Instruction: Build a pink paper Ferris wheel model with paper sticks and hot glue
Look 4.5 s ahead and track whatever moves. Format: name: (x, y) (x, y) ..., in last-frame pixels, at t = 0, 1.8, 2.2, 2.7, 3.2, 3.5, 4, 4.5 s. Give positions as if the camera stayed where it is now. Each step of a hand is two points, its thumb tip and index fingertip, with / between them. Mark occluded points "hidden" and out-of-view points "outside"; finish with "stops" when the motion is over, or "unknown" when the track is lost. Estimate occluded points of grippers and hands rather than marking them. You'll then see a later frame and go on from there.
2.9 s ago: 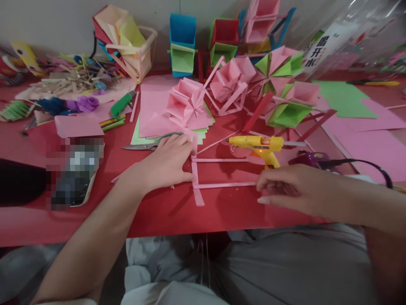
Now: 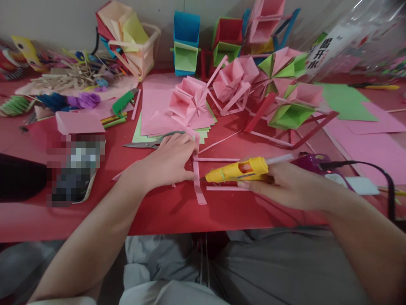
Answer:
yellow hot glue gun: (241, 171) (261, 161) (261, 141) stops
pink rolled paper stick: (237, 188) (237, 188) (237, 188) (237, 188) (236, 188) (232, 183) (213, 184) (213, 185)
right hand: (239, 182)/(244, 188) (260, 172)/(265, 176) (255, 152)/(258, 149) (284, 151)/(299, 104) (229, 190)/(227, 186) (226, 184)/(223, 185) (218, 184)/(214, 188) (220, 184)/(215, 188)

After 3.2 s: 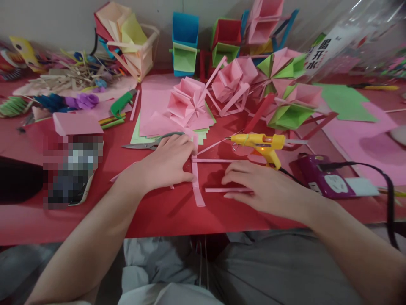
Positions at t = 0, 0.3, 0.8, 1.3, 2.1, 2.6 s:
pink rolled paper stick: (235, 190) (231, 185) (212, 186) (212, 186) (210, 186) (200, 186)
right hand: (228, 192)/(226, 188) (225, 186)/(223, 187) (217, 186)/(213, 189) (219, 185)/(214, 190) (216, 185)/(213, 191) (211, 188)/(200, 190)

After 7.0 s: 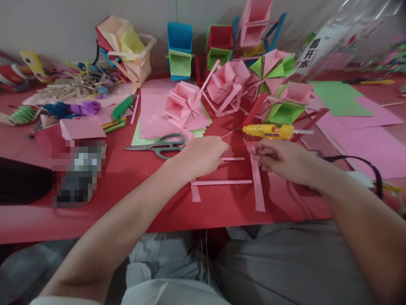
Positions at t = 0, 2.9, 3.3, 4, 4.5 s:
yellow hot glue gun: (271, 132) (271, 132) (271, 132) (291, 125) (296, 147)
pink rolled paper stick: (222, 182) (233, 181) (222, 181) stops
left hand: (219, 159)/(218, 160) (232, 184)/(222, 181) (216, 143)/(223, 147) (225, 156)/(225, 160) (225, 156)/(224, 160)

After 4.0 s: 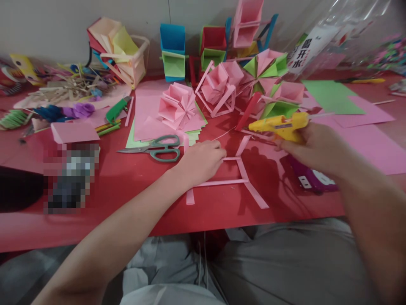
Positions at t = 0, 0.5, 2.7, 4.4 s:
yellow hot glue gun: (284, 125) (288, 147) (278, 146) hidden
pink rolled paper stick: (218, 182) (218, 182) (218, 182) (238, 179)
left hand: (220, 157)/(220, 160) (220, 157)/(220, 160) (218, 156)/(220, 160) (234, 181)/(225, 178)
right hand: (276, 141)/(277, 137) (277, 158)/(301, 157) (267, 157)/(293, 164) unknown

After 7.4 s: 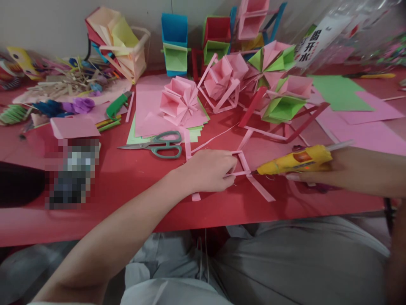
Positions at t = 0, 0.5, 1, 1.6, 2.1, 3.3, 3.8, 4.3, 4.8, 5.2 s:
pink rolled paper stick: (237, 174) (237, 175) (240, 176) (220, 178) (220, 178) (217, 178) (220, 174) (222, 175) (221, 173) (215, 177)
pink rolled paper stick: (234, 152) (234, 152) (234, 152) (234, 152) (234, 152) (211, 153) (213, 152) (214, 152) (215, 150) (212, 154)
flat folded pink paper strip: (188, 152) (188, 152) (188, 152) (188, 152) (188, 152) (190, 168) (190, 169) (193, 172) (195, 168) (188, 170)
flat folded pink paper strip: (244, 163) (244, 163) (244, 163) (244, 163) (244, 163) (242, 137) (243, 159) (243, 158) (243, 155) (239, 160)
left hand: (231, 175)/(226, 177) (231, 176)/(228, 178) (233, 175)/(229, 178) (221, 145)/(218, 152) (216, 160)/(217, 165) (188, 137)/(187, 128) (193, 148)/(196, 149) (203, 202)/(203, 165) (198, 174)/(198, 177) (189, 172)/(193, 177)

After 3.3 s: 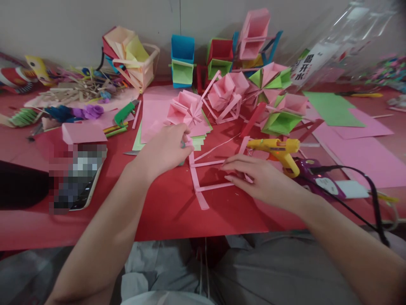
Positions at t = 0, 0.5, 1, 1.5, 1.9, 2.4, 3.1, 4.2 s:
pink rolled paper stick: (220, 186) (223, 183) (225, 184) (224, 182) (219, 186) (193, 198) stops
pink rolled paper stick: (214, 163) (217, 162) (217, 162) (219, 159) (216, 164) (191, 173) stops
flat folded pink paper strip: (194, 176) (195, 178) (197, 180) (199, 176) (192, 178) (165, 189) (164, 186) (163, 183)
flat folded pink paper strip: (244, 148) (244, 168) (244, 168) (245, 166) (241, 170) (220, 182) stops
left hand: (192, 146)/(192, 137) (197, 158)/(200, 158) (206, 210)/(206, 174) (201, 182)/(202, 185) (194, 180)/(197, 185) (163, 194)/(164, 190) (167, 204)/(155, 186) (167, 199)/(155, 166)
right hand: (230, 175)/(221, 174) (271, 196)/(267, 193) (259, 182)/(262, 185) (246, 176)/(242, 163) (245, 179)/(237, 152) (228, 197)/(221, 175) (223, 202)/(216, 159) (219, 197)/(214, 166)

